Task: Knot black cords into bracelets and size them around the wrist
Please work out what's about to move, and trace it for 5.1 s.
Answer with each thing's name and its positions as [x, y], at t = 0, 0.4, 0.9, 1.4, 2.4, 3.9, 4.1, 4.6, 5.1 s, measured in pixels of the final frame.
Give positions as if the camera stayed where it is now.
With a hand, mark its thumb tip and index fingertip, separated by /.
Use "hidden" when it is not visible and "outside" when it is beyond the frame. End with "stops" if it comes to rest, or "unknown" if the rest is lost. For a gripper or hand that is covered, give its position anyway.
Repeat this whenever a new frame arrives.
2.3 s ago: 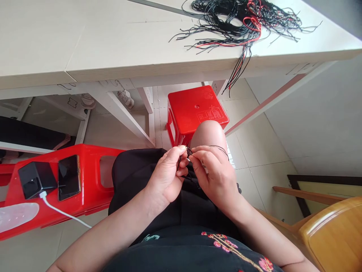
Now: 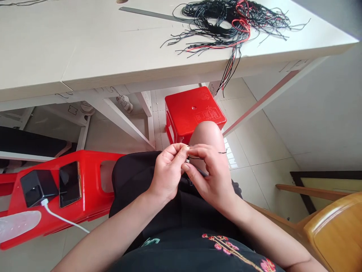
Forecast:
left hand: [190, 145]/[188, 149] [186, 148]/[182, 151] [185, 145]/[181, 149] [183, 149]/[189, 150] [189, 149]/[190, 151] [189, 145]/[187, 147] [191, 144]/[188, 147] [178, 147]/[183, 144] [184, 148]/[184, 158]
right hand: [188, 166]/[190, 155] [186, 158]/[184, 157] [186, 158]/[183, 152] [195, 150]/[193, 155] [188, 155]/[187, 161] [183, 160]/[186, 163] [184, 153]/[186, 160] [189, 146]/[192, 152] [190, 144]/[194, 150]

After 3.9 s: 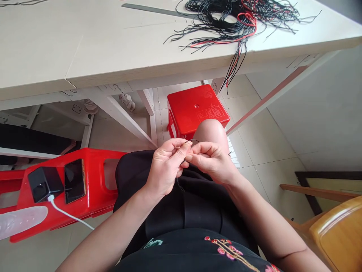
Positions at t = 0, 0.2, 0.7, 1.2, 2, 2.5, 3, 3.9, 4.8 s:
thin black bracelet cord: [190, 145] [190, 148] [188, 154] [187, 156] [187, 155] [188, 154] [186, 150] [189, 150] [187, 155]
left hand: [192, 143]/[190, 145] [194, 142]/[191, 144] [181, 145]/[185, 141] [187, 145]/[187, 156] [192, 147]/[187, 155] [189, 150]/[191, 157] [189, 147]/[187, 153] stops
right hand: [186, 158]/[189, 160] [187, 150]/[189, 158] [192, 144]/[195, 149] [193, 141]/[197, 147] [189, 150]/[190, 148] [193, 143]/[192, 149] [189, 139]/[189, 145] [191, 147]/[186, 144] [190, 147]/[189, 149]

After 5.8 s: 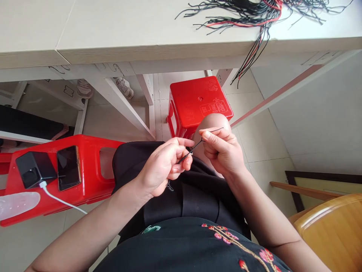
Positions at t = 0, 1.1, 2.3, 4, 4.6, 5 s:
thin black bracelet cord: [192, 149] [195, 152] [190, 139] [203, 147] [204, 157] [206, 156]
left hand: [186, 149]/[193, 146] [194, 161]/[200, 150] [193, 142]/[187, 146] [201, 148]/[198, 154] [204, 156]/[200, 163] [203, 155]/[200, 161]
right hand: [204, 132]/[201, 134] [204, 133]/[201, 137] [193, 137]/[188, 134] [263, 130]/[256, 129] [213, 156]/[211, 159] [225, 148]/[229, 133]

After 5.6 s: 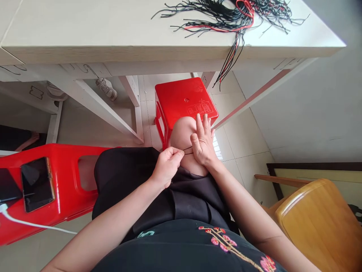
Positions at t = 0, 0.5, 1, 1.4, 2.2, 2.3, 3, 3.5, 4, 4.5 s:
thin black bracelet cord: [186, 152] [176, 150] [172, 143] [170, 139] [172, 137] [173, 138] [196, 168] [197, 168] [190, 164] [180, 160]
left hand: [185, 152]/[181, 157] [175, 149]/[171, 153] [170, 143]/[166, 147] [169, 140]/[165, 141] [171, 137]/[166, 141] [174, 137]/[170, 141] [191, 172]/[190, 177] [193, 169]/[192, 175] [186, 164]/[185, 171] [178, 160]/[175, 165]
right hand: [190, 135]/[195, 117] [174, 127]/[180, 110] [166, 120]/[174, 109] [165, 113]/[175, 125] [168, 104]/[172, 109] [165, 117]/[166, 114] [215, 160]/[213, 159] [217, 151]/[221, 133] [194, 148]/[197, 129] unknown

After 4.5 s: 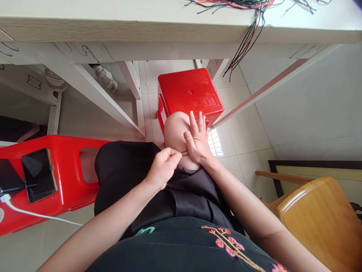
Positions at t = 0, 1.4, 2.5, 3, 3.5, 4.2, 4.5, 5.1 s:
thin black bracelet cord: [184, 154] [177, 145] [173, 140] [173, 139] [173, 138] [173, 136] stops
left hand: [182, 153]/[179, 158] [174, 145]/[171, 148] [172, 141]/[167, 143] [171, 139]/[166, 141] [171, 139]/[164, 141] [172, 137]/[163, 139] stops

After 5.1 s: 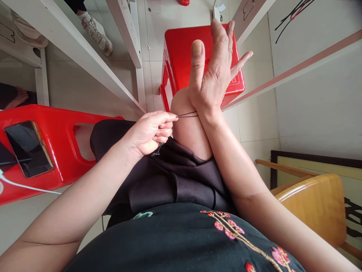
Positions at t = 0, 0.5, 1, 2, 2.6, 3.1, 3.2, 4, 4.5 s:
thin black bracelet cord: [180, 116] [177, 117] [173, 125] [174, 129] [169, 122] [165, 126] [165, 124] stops
left hand: [178, 121]/[168, 121] [170, 116]/[172, 120] [170, 135]/[170, 125] [175, 143]/[175, 123] [163, 125]/[163, 114] [160, 126]/[162, 127] [160, 130]/[160, 127] [163, 121]/[156, 122] [157, 123]/[159, 110]
right hand: [200, 47]/[208, 23] [203, 47]/[214, 19] [203, 49]/[214, 16] [201, 43]/[213, 13] [204, 42]/[213, 9] [205, 43]/[213, 14] [205, 44]/[212, 16] [206, 43]/[211, 16] [206, 45]/[209, 12]

